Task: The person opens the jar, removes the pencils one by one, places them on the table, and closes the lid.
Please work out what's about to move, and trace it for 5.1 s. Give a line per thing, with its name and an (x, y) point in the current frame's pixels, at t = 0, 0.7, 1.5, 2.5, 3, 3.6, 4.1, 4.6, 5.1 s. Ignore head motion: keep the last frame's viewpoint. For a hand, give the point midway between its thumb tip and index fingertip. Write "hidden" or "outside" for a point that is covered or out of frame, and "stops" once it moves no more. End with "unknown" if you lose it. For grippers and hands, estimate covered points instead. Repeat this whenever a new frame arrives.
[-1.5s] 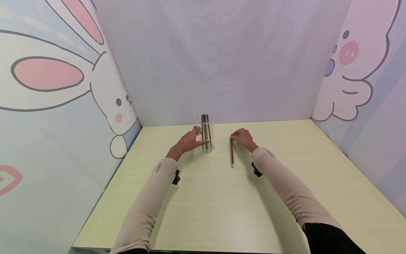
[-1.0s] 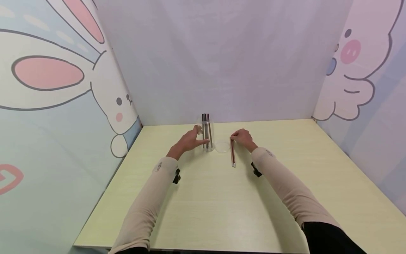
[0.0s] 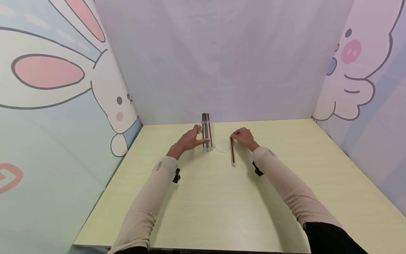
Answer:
red pencil: (210, 131) (210, 131) (210, 131) (210, 131) (210, 131) (209, 131) (210, 129) (208, 124) (208, 118)
right hand: (233, 135) (230, 121) (218, 112) (207, 113) (206, 115) (205, 116) (205, 112) (204, 105) (205, 98)

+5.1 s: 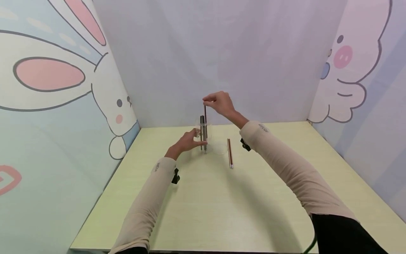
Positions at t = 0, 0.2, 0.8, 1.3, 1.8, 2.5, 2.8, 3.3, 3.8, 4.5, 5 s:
red pencil: (206, 120) (206, 118) (207, 107) (213, 99) (221, 96) (232, 116) (236, 125) (236, 135) (234, 144) (234, 150) (233, 152)
right hand: (203, 100) (203, 97) (207, 84) (216, 75) (227, 73) (234, 95) (237, 105) (237, 117) (235, 125) (233, 134) (231, 138)

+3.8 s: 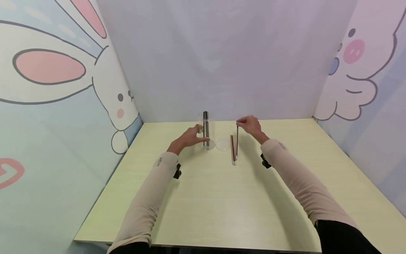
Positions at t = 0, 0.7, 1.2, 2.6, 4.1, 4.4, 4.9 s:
red pencil: (237, 141) (236, 148) stops
right hand: (238, 122) (236, 131) (234, 135) (233, 136) (231, 125) (228, 120) (219, 110)

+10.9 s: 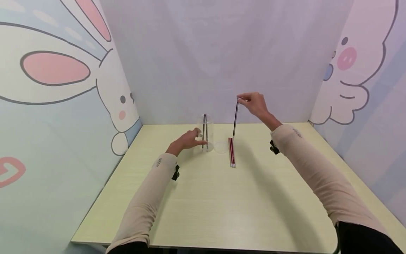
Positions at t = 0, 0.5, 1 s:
dark pencil: (236, 118) (237, 133) (238, 142)
right hand: (238, 97) (239, 115) (240, 125)

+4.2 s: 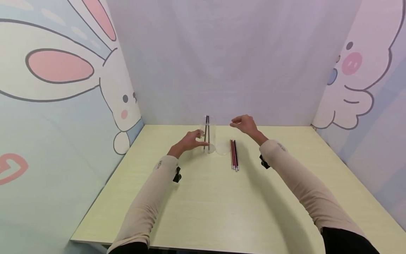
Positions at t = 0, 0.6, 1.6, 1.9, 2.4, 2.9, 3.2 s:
dark blue pencil: (209, 133) (209, 133) (207, 134) (208, 134) (207, 133) (208, 126) (208, 119)
right hand: (232, 123) (217, 113) (206, 117) (205, 118) (204, 118) (205, 108) (207, 100)

